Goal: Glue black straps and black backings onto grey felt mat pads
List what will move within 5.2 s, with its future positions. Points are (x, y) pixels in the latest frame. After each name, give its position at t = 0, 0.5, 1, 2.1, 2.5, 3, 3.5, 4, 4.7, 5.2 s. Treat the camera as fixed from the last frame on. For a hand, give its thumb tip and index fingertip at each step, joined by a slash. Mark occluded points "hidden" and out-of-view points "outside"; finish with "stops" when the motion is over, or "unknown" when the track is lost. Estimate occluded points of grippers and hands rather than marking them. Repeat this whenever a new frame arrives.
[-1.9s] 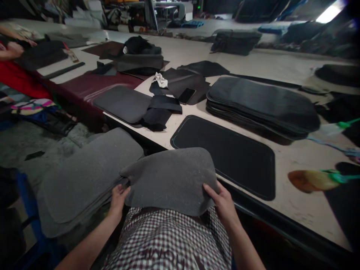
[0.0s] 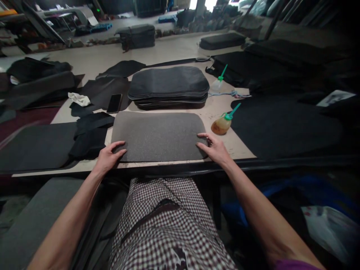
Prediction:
grey felt mat pad: (159, 137) (159, 139) (161, 138) (162, 139) (161, 137) (163, 138) (162, 138) (159, 140) (168, 135) (166, 137)
left hand: (126, 150)/(124, 143) (126, 152)/(125, 145) (128, 151)/(126, 145) (128, 151)/(127, 145) (127, 151)/(126, 145) (129, 152)/(129, 144) (128, 153)/(127, 144) (128, 153)/(122, 141) (132, 143)/(132, 135) (122, 141)/(122, 132)
right hand: (198, 143)/(198, 136) (198, 142)/(198, 136) (200, 142)/(200, 136) (201, 141)/(200, 135) (201, 141)/(201, 135) (200, 143)/(199, 137) (199, 144)/(199, 138) (199, 143)/(195, 135) (164, 167)/(160, 161) (165, 166)/(159, 160)

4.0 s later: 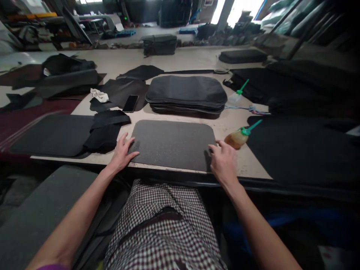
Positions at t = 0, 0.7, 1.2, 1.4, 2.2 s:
grey felt mat pad: (172, 145) (183, 141) stops
left hand: (138, 152)/(134, 139) (144, 143)/(145, 135) (136, 140)/(136, 131) (163, 150)/(163, 137) (162, 151)/(163, 139)
right hand: (212, 154)/(208, 145) (173, 172)/(169, 165) (174, 171)/(169, 165) (174, 171)/(169, 165) (198, 172)/(212, 159)

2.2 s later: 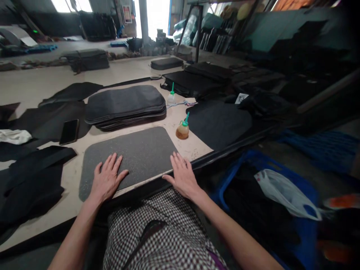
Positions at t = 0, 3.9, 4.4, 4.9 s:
amber glue bottle with green nozzle: (183, 130) hidden (121, 155) (111, 164)

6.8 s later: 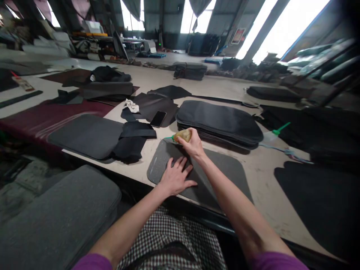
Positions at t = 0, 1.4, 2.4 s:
amber glue bottle with green nozzle: (183, 136) (297, 177) (202, 186)
left hand: (197, 183)/(192, 167) (190, 171)/(191, 159) (153, 173)/(154, 169)
right hand: (178, 138)/(186, 131) (290, 174)/(306, 171) (197, 191)/(202, 177)

